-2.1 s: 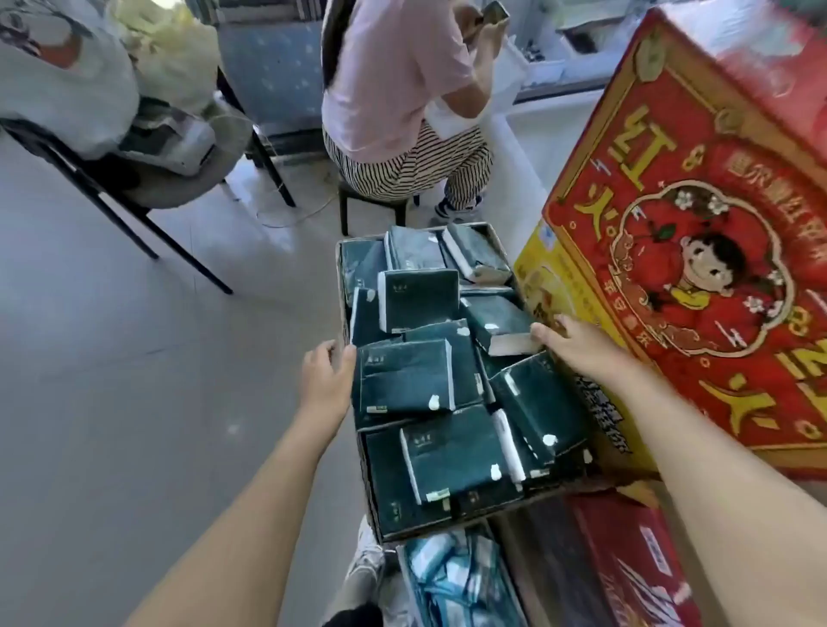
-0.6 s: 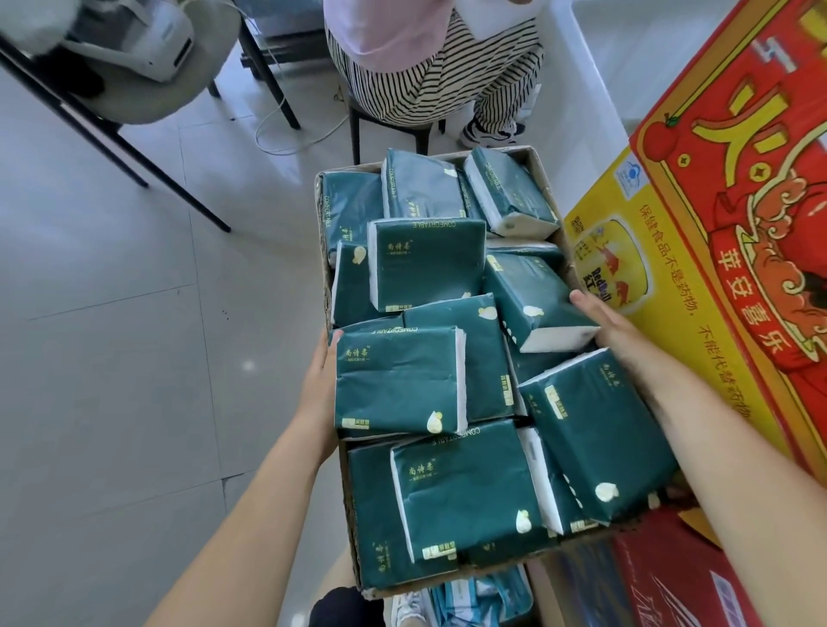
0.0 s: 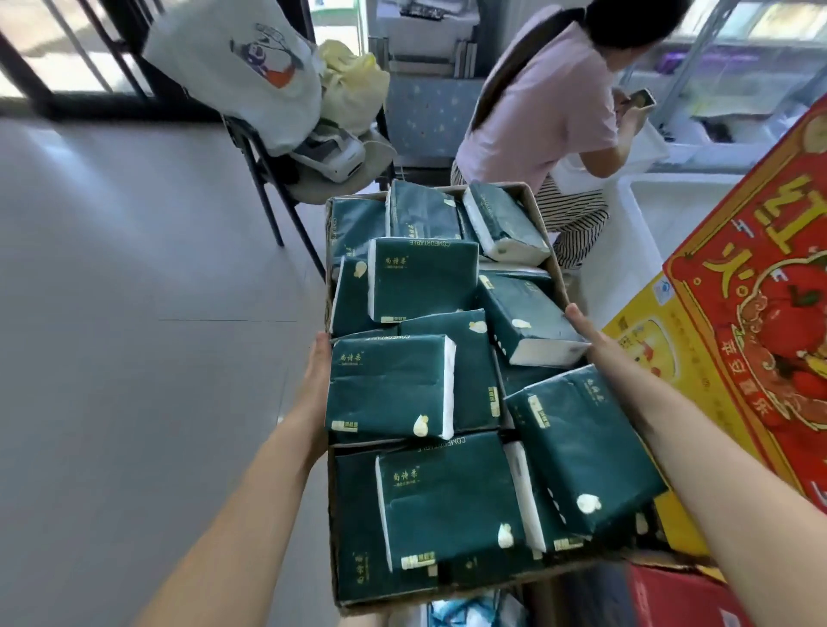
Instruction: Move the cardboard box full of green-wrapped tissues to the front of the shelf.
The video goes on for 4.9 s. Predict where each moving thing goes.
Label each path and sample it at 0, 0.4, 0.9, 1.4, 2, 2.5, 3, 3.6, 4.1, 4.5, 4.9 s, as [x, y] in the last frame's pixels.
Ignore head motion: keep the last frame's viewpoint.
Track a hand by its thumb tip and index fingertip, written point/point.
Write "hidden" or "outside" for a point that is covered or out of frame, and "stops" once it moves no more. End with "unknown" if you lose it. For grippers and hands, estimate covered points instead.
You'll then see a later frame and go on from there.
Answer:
cardboard box of green tissue packs: [472, 401] [316, 441] outside outside outside outside outside outside outside outside outside
left hand: [333, 327]/[353, 347] [38, 404]/[113, 399] outside outside outside outside outside outside outside outside outside
right hand: [572, 305]/[552, 314] [377, 289]/[378, 305] outside outside outside outside outside outside outside outside outside

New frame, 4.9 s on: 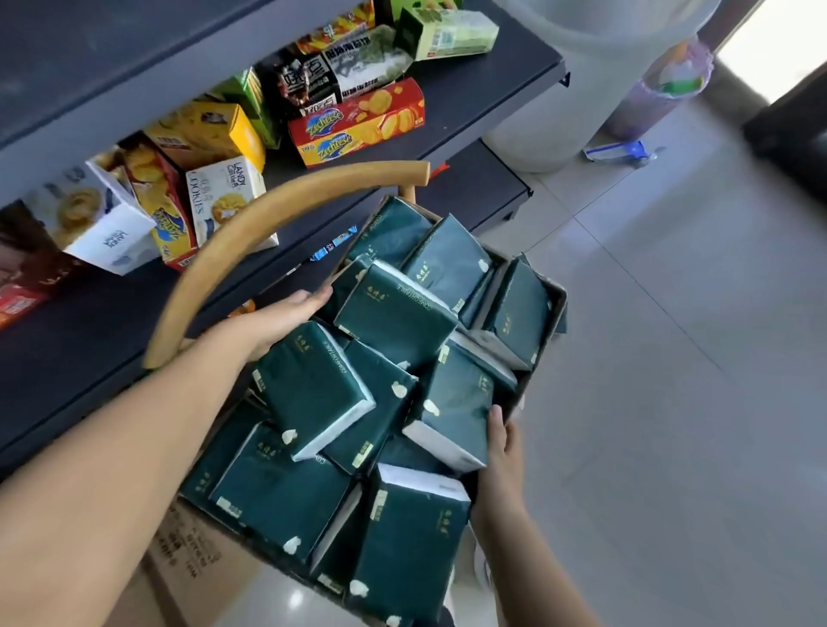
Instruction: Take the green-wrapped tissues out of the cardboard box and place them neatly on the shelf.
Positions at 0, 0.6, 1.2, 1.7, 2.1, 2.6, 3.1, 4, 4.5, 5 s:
cardboard box of green tissue packs: [381, 407] [405, 393] [403, 378] [405, 380] [420, 373] stops
green tissue pack: [395, 314] [395, 314] [395, 314] [395, 314] [395, 314] [395, 314] [440, 305] [440, 280] [377, 63] hidden
green tissue pack: [311, 389] [311, 389] [311, 389] [311, 389] [311, 389] [311, 389] [350, 329] [350, 334] [145, 237] hidden
left hand: [336, 281]/[319, 286] [384, 258]/[372, 261] [375, 239]/[363, 241] [307, 252]/[306, 265] [284, 376]/[292, 381] [381, 542]/[384, 526] [297, 347]/[287, 357] [327, 300]/[284, 306] outside unknown
right hand: [489, 408]/[481, 406] [496, 425]/[480, 427] [494, 405]/[490, 418] [508, 407]/[497, 426] [535, 371]/[542, 382] [546, 384]/[559, 358] [445, 318]/[471, 296] [449, 281]/[467, 274] [398, 97]/[408, 26] unknown

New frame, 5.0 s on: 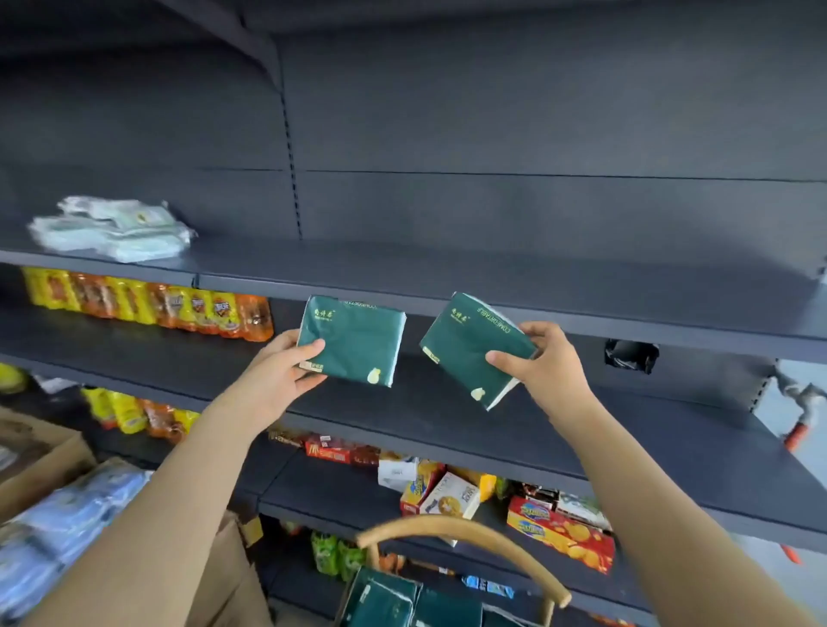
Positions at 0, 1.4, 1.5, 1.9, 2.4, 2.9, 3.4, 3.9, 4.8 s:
green tissue pack: [477, 349] [339, 225] stops
green tissue pack: [351, 341] [292, 236] [294, 241] [295, 242] [295, 241] [299, 238] [329, 227] [340, 234] [328, 230]
left hand: [324, 345]/[325, 332] [273, 239]/[275, 233] [275, 242]/[276, 235] [280, 246]/[277, 237] [279, 245]/[276, 237] [285, 240]/[281, 234] [315, 231]/[308, 225] [326, 235]/[323, 239] [297, 246]/[290, 248]
right hand: [487, 352]/[516, 326] [341, 221]/[355, 208] [339, 222]/[352, 209] [345, 226]/[357, 212] [344, 217]/[363, 206] [327, 263]/[351, 258] [323, 263]/[349, 259] [322, 263]/[346, 260] [335, 264]/[356, 260]

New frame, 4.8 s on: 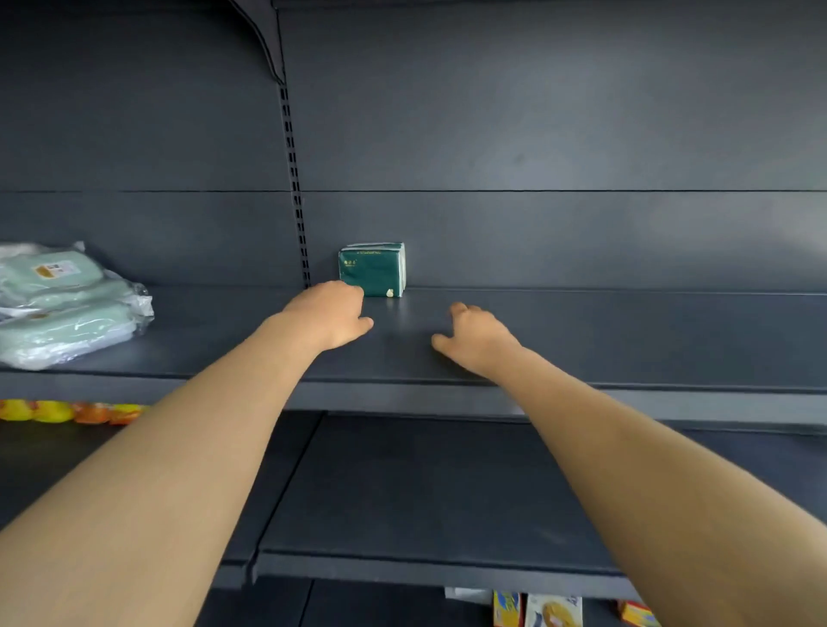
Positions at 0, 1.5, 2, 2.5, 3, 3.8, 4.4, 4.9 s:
green tissue pack: hidden outside outside outside outside [423, 360] [380, 273] [369, 277]
green tissue pack: hidden outside outside outside outside [202, 430] [273, 268] [275, 260]
left hand: [369, 315]/[349, 317] outside outside outside outside [185, 437]/[168, 405] [263, 276]/[250, 270] [270, 268]/[256, 263]
right hand: [435, 338]/[455, 325] outside outside outside outside [418, 385]/[474, 373] [390, 282]/[415, 280] [378, 284]/[392, 287]

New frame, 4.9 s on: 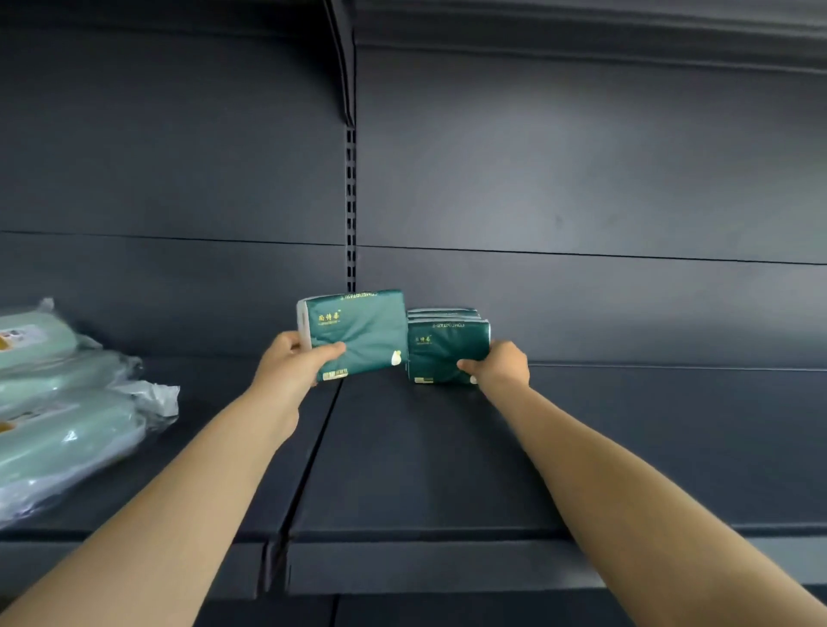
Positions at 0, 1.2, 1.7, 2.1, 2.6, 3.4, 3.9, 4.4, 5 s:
green tissue pack: [448, 352] [441, 335] stops
green tissue pack: [353, 334] [444, 361] stops
left hand: [344, 343]/[325, 337] [424, 376]/[415, 374] [432, 376]/[412, 383] [429, 418]/[412, 408] outside/[698, 597] unknown
right hand: [460, 361]/[474, 363] [491, 418]/[509, 420] [490, 422]/[506, 416] [514, 438]/[534, 434] outside unknown

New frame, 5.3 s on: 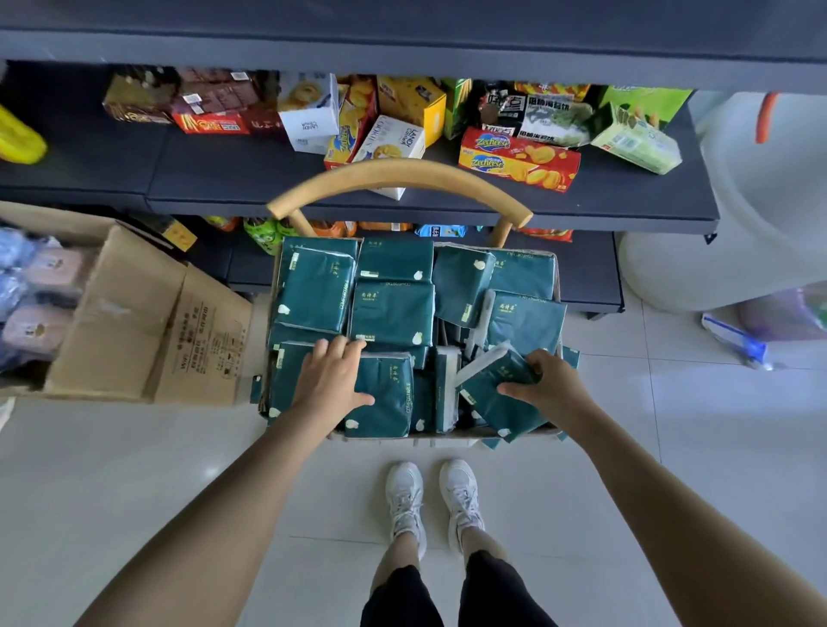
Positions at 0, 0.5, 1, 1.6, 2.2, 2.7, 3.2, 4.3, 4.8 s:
green tissue pack: [503, 392] [504, 390] [485, 413] hidden hidden hidden hidden hidden hidden
green tissue pack: [379, 394] [373, 374] [277, 344] hidden hidden hidden hidden hidden outside
left hand: [377, 392]/[362, 335] [367, 372]/[349, 346] [247, 341]/[234, 323] unknown
right hand: [498, 387]/[519, 371] [498, 369]/[522, 372] [473, 317]/[506, 293] unknown

